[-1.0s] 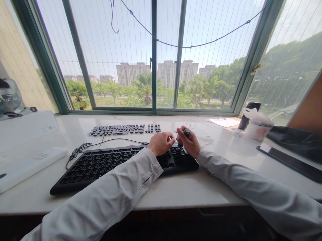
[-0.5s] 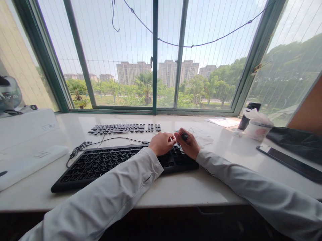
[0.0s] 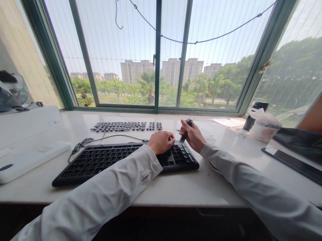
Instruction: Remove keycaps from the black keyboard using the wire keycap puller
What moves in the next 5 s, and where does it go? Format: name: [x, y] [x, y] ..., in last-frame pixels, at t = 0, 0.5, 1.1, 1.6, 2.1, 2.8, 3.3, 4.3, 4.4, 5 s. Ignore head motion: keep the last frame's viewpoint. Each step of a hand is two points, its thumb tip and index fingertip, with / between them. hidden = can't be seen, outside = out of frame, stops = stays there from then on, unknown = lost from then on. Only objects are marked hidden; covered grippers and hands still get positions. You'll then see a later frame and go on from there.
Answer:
black-handled wire keycap puller: [187, 129] [182, 129] [179, 127] [182, 126] [181, 127] [179, 128] [178, 128] [178, 127] [177, 130] [179, 128]
right hand: [181, 119]/[186, 125] [175, 121]/[178, 127] [174, 122]/[175, 128] [176, 120]/[177, 127] [174, 123]/[176, 129] [172, 124]/[175, 131] [171, 125]/[174, 131] [171, 127]/[174, 133] [170, 128]/[173, 134] [172, 127]/[175, 132]

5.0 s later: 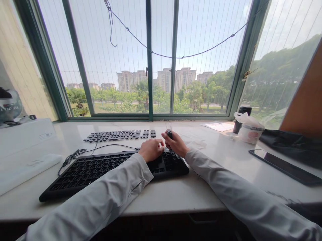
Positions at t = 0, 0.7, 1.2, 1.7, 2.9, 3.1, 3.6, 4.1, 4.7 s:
black-handled wire keycap puller: [170, 135] [165, 138] [166, 137] [164, 138] [167, 137] [167, 137] [167, 136] [179, 134] [173, 137]
right hand: [163, 134]/[166, 139] [159, 137]/[163, 142] [159, 137]/[163, 142] [159, 137]/[163, 142] [161, 135]/[164, 141] [160, 136]/[164, 141] [160, 136]/[164, 140] [172, 126]/[177, 131] [166, 133]/[170, 137]

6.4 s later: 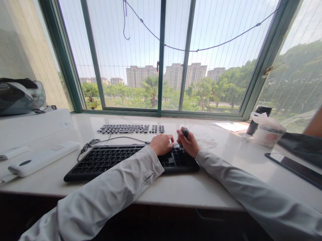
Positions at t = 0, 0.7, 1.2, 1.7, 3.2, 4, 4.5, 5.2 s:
right hand: [177, 131]/[181, 137] [176, 133]/[179, 139] [177, 132]/[181, 137] [177, 127]/[183, 134] [191, 120]/[180, 124] [183, 122]/[177, 117] [184, 122]/[175, 123] [186, 122]/[184, 132]

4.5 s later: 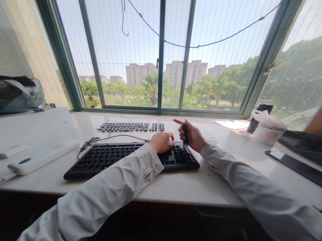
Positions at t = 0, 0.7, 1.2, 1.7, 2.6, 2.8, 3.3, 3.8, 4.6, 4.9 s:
right hand: [184, 119]/[175, 121] [186, 120]/[184, 130] [184, 121]/[183, 130] [185, 120]/[183, 130] [188, 119]/[186, 130] [184, 119]/[183, 130] [186, 119]/[183, 130] [183, 121]/[180, 133] [188, 122]/[184, 135] [189, 122]/[185, 134]

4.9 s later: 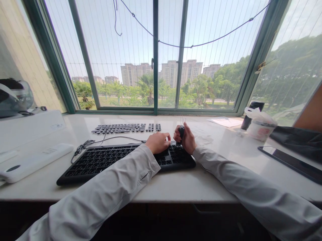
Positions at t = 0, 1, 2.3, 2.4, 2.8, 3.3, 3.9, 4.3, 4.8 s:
right hand: [184, 122]/[180, 134] [183, 124]/[183, 136] [181, 119]/[179, 130] [181, 119]/[179, 130] [179, 121]/[177, 131] [182, 119]/[179, 129] [182, 119]/[179, 128] [183, 120]/[179, 127] [179, 120]/[177, 128]

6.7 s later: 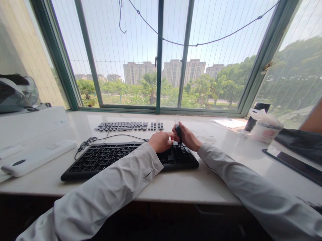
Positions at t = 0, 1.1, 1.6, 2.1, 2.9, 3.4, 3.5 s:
right hand: [179, 122]/[176, 134] [180, 121]/[178, 133] [176, 123]/[175, 137] [180, 121]/[180, 135] [186, 117]/[182, 128] [184, 119]/[181, 130] [185, 120]/[181, 130]

